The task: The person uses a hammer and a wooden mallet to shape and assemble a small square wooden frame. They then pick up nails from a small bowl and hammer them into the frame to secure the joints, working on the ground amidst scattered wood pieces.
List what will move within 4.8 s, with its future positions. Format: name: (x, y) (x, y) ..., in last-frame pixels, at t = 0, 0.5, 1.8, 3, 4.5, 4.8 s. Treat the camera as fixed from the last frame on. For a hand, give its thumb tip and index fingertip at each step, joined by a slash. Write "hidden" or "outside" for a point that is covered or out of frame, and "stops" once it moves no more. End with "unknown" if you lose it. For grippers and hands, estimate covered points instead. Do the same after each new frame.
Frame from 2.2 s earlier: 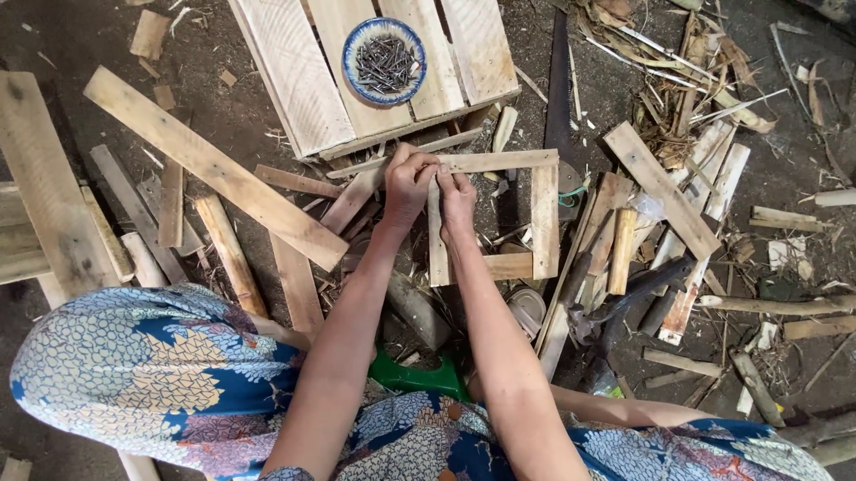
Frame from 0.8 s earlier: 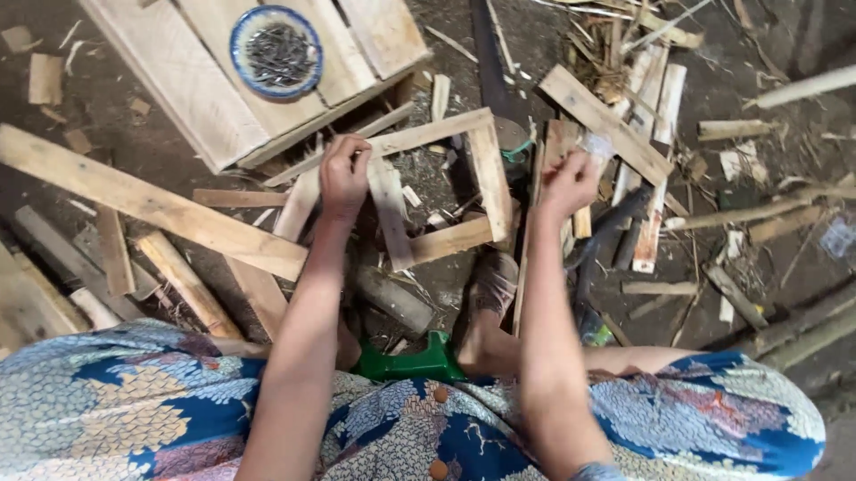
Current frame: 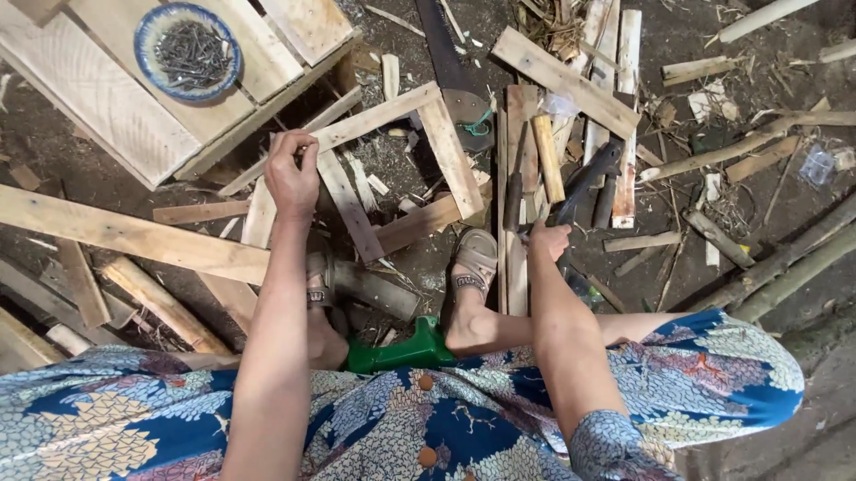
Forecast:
dark claw hammer: (586, 183) (586, 183) (586, 183) (586, 183) (610, 184) (602, 214)
slatted wooden stool: (174, 73) (174, 73) (174, 73) outside (191, 47) (191, 47)
left hand: (316, 146)/(314, 146) (311, 144)/(310, 142) (309, 134)/(307, 135) (298, 132)/(298, 142) (330, 147)/(330, 144) (325, 148)/(327, 145)
right hand: (542, 222)/(564, 230) (557, 209)/(555, 196) (169, 153)/(196, 162) (104, 33)/(126, 35) (579, 214)/(570, 213) (583, 221)/(580, 222)

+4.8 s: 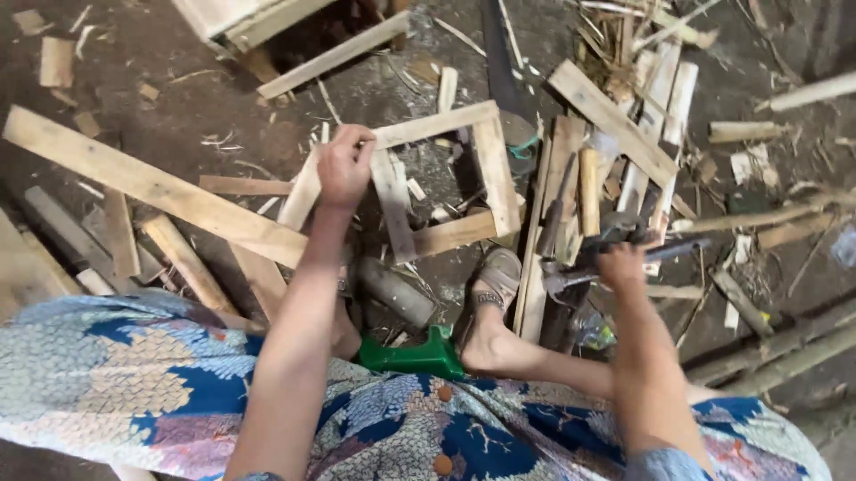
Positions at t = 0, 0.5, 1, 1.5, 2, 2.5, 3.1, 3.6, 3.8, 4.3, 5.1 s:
dark claw hammer: (629, 261) (639, 169) (420, 173) (413, 166) (411, 162) (403, 170) (401, 168) (403, 167) (413, 164) (400, 169) (410, 171)
left hand: (372, 147)/(374, 144) (371, 146)/(373, 144) (374, 146)/(374, 141) (377, 147)/(375, 143) (368, 148)/(364, 145) (374, 151)/(368, 150) (374, 149)/(370, 145) (369, 151)/(368, 146) (363, 154)/(367, 141) (363, 157)/(364, 137) (360, 157)/(353, 129)
right hand: (606, 264)/(602, 263) (646, 199)/(646, 172) (425, 187)/(424, 196) (411, 185)/(414, 186) (413, 184)/(416, 193) (406, 185)/(408, 192) (404, 186)/(407, 188) (405, 189)/(409, 192) (415, 188)/(418, 192) (412, 186)/(410, 196) (420, 192)/(414, 198)

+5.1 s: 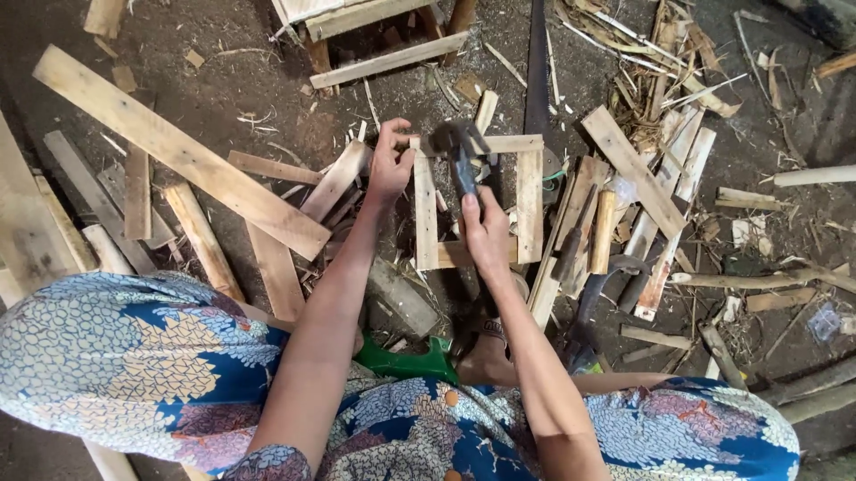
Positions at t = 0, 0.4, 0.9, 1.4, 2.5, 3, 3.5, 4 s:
small square wooden frame: (477, 200) (476, 198) (477, 201) (478, 205) (462, 203) (462, 203) (461, 202) (453, 196)
dark claw hammer: (464, 174) (456, 166) (466, 162) (451, 176) (584, 306) (593, 290) stops
right hand: (469, 195)/(458, 200) (464, 190)/(455, 197) (464, 183)/(454, 189) (452, 188)/(452, 183) (599, 257)/(625, 263) (504, 219)/(529, 192) (524, 163)/(534, 155) (509, 133)/(506, 137)

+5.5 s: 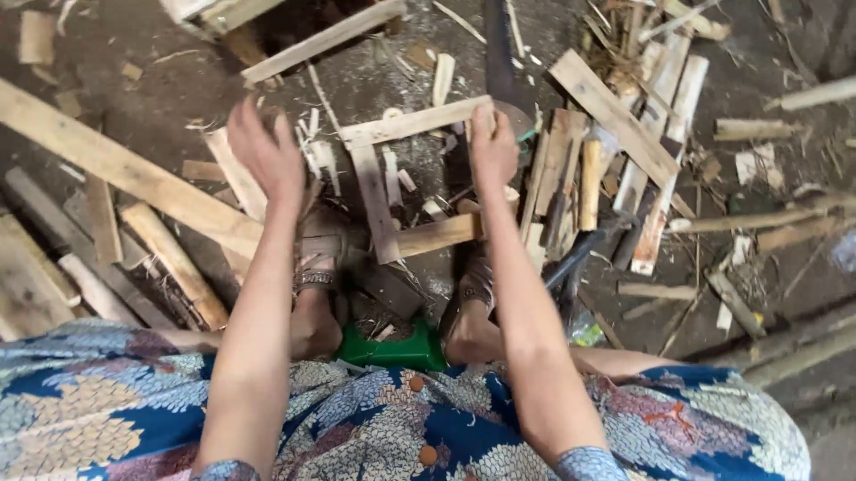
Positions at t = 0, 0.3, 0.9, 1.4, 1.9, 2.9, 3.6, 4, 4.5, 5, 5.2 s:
short round wooden log: hidden hidden (432, 142) (432, 142) (424, 144) (420, 142) (528, 68) (369, 147) (372, 149) (376, 145) (375, 142)
tool with yellow wooden handle: (590, 184) (590, 184) (590, 184) (606, 140) (579, 156) stops
left hand: (289, 126)/(259, 101) (440, 114)/(449, 66) (460, 103)/(462, 98) (462, 95)/(467, 98) (464, 104)/(477, 93) (376, 137)/(370, 132) (350, 133)/(354, 125) (345, 129)/(346, 116) (354, 132)/(353, 119) (357, 123)/(358, 118) (358, 124)/(356, 119)
right hand: (476, 110)/(489, 110) (494, 114)/(495, 109) (585, 197)/(600, 192) (594, 156)/(606, 148) (458, 161)/(465, 129) (467, 137)/(463, 120) (557, 76)/(590, 45) (396, 160)/(395, 127) (383, 154)/(383, 155) (381, 146)/(383, 151) (375, 147)/(379, 151)

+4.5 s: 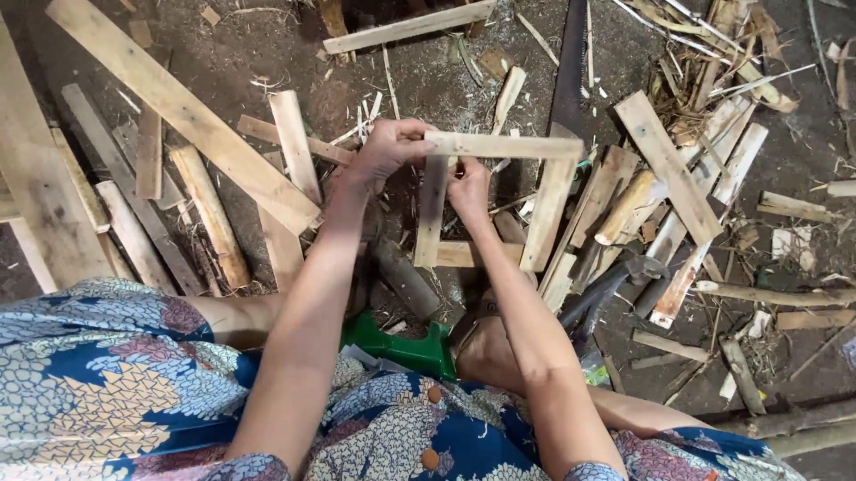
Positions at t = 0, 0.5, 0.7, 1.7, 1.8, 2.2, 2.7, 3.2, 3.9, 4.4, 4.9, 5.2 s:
dark claw hammer: (605, 286) (605, 286) (605, 286) (605, 286) (605, 286) (605, 286) (605, 286) (605, 286) (605, 286) (605, 286) (610, 305) (617, 302)
right hand: (449, 170)/(448, 171) (445, 161)/(445, 166) (440, 160)/(442, 165) (438, 154)/(441, 162) (439, 154)/(441, 163) (443, 150)/(442, 162) (442, 152)/(441, 159) (446, 151)/(445, 160) (441, 155)/(439, 145) (446, 167)/(447, 149) (606, 295)/(619, 305) (610, 299)/(610, 309)

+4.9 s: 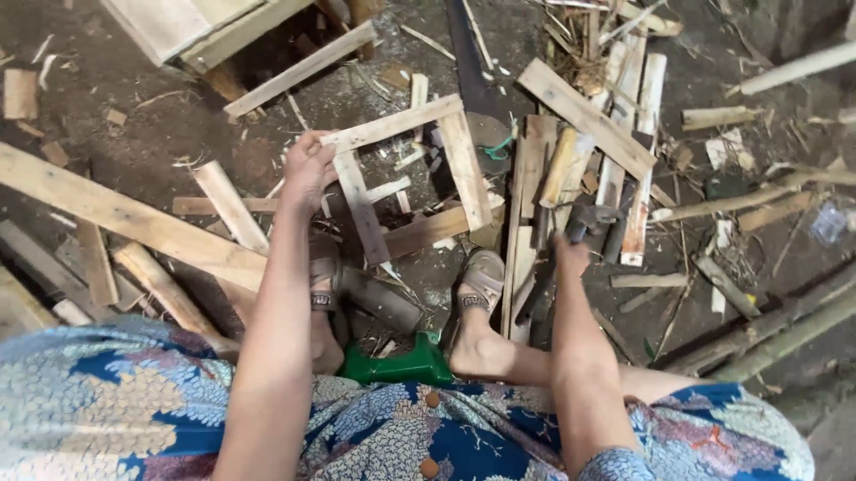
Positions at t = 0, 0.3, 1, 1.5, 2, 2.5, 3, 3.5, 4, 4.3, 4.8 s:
dark claw hammer: (572, 240) (576, 235) (371, 164) (329, 140) (324, 140) (424, 103) (555, 214) (538, 231) stops
left hand: (329, 146)/(327, 131) (324, 145)/(326, 126) (279, 121)/(315, 115) (261, 116)/(290, 106) (249, 117)/(295, 106) (321, 141)/(319, 126) (313, 137)/(319, 126) (305, 136)/(311, 127) (204, 200)/(207, 197) (267, 210)/(261, 203) (241, 109)/(248, 107)
right hand: (566, 233)/(582, 238) (569, 235)/(574, 244) (378, 172)/(381, 162) (347, 150)/(346, 139) (340, 151)/(340, 136) (441, 123)/(441, 115) (549, 212)/(564, 210) (500, 161)/(503, 152) (519, 139)/(507, 140) (598, 104)/(594, 105) (586, 196)/(582, 201)

